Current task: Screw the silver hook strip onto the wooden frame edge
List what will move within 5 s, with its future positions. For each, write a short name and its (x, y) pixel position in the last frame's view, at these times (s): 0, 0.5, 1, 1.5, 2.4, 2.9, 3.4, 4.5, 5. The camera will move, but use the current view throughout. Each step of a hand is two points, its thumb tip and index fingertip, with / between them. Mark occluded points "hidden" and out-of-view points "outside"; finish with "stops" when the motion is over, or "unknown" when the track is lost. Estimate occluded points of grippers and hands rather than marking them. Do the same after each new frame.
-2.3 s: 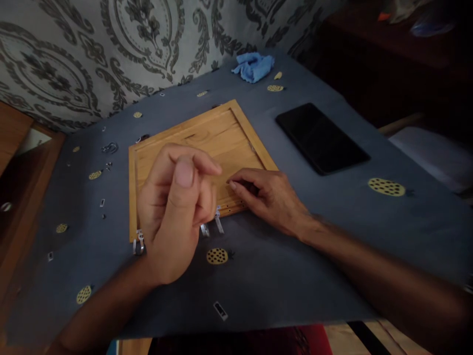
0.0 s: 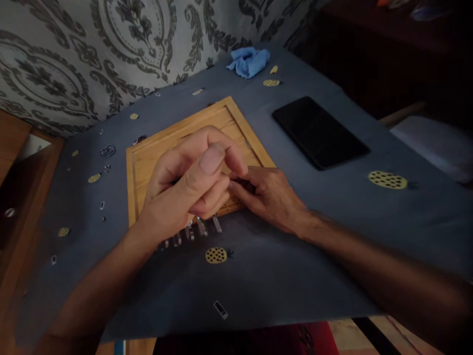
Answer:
yellow-handled screwdriver: hidden hidden hidden hidden hidden hidden (224, 178) (222, 212) hidden
right hand: (232, 184)/(230, 192) (230, 183)/(227, 189) (229, 183)/(227, 189) (230, 183)/(228, 190) (229, 183)/(226, 190) (200, 213)/(192, 192) (211, 189)/(207, 179) (206, 221)/(198, 215) (205, 224)/(212, 223)

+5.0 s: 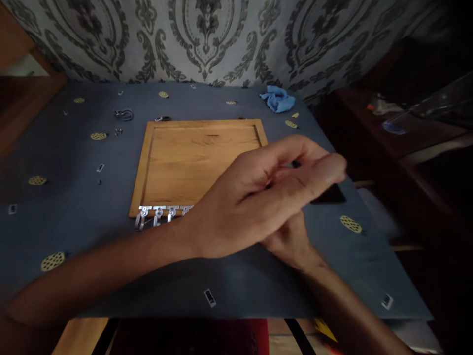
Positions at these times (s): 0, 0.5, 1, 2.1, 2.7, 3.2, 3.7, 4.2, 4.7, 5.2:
left hand: (350, 157)/(338, 193) (377, 126)/(342, 188) (325, 136)/(348, 196) unknown
right hand: (237, 215)/(243, 215) (259, 186)/(251, 190) (257, 186)/(248, 191) (254, 186)/(246, 187) (255, 186)/(247, 192) unknown

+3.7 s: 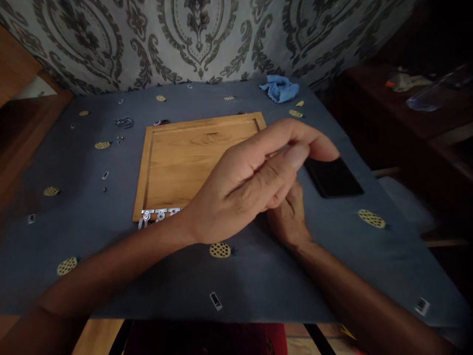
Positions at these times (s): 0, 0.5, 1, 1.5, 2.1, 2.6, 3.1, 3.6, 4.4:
left hand: (322, 134)/(339, 160) (311, 136)/(313, 147) unknown
right hand: (269, 168)/(246, 172) (269, 166)/(243, 165) (266, 166)/(246, 166) (264, 167)/(245, 174) (264, 167)/(248, 189) (262, 169)/(256, 194) (262, 167)/(247, 189) (264, 167)/(244, 174) (219, 206)/(217, 194)

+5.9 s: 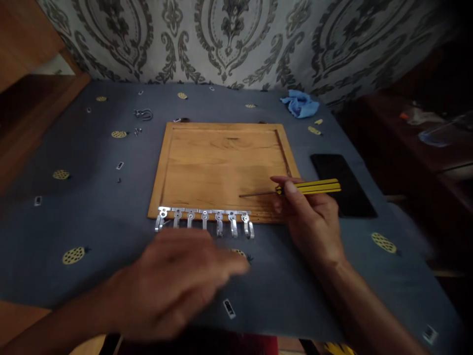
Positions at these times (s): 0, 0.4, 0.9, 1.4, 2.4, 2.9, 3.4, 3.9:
yellow-handled screwdriver: (292, 189) (234, 173) (227, 168) stops
right hand: (285, 183)/(275, 179) (242, 171)/(238, 178) unknown

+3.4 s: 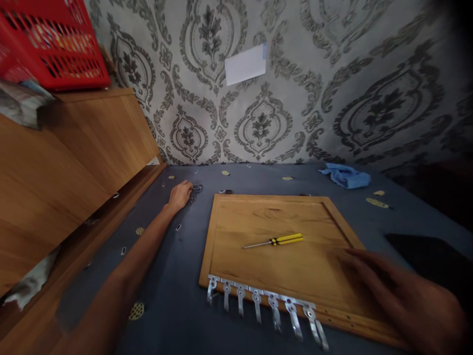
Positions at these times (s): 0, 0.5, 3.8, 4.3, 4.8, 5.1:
silver metal hook: hidden (190, 200) (187, 256) (184, 262) (185, 268) (187, 285)
left hand: (195, 190)/(194, 184) (190, 199)/(189, 194) (181, 259)/(184, 255) (180, 260)/(178, 258) (186, 267)/(183, 263) (185, 281)/(182, 278)

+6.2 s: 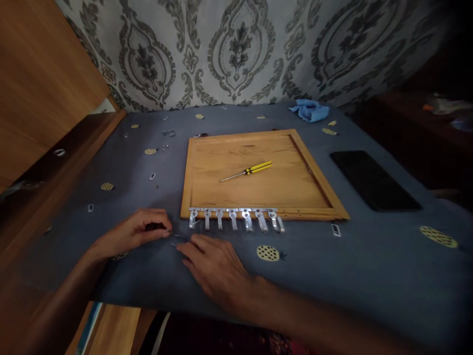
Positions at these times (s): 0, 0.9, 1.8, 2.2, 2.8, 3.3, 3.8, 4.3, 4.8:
silver metal hook: (182, 238) hidden (314, 221) (298, 220) stops
left hand: (171, 232)/(169, 237) (196, 235)/(194, 241) (275, 215)/(286, 210) (273, 213)/(289, 209) (287, 226)/(297, 210) (294, 230)/(291, 204) (295, 233)/(296, 205) (294, 231)/(299, 200) (295, 234)/(298, 198)
right hand: (186, 259)/(179, 255) (199, 261)/(198, 266) (318, 226)/(319, 243) (299, 223)/(305, 240) (296, 222)/(303, 239) (308, 216)/(306, 243) (313, 231)/(290, 216) (314, 233)/(292, 217) (315, 232)/(295, 221)

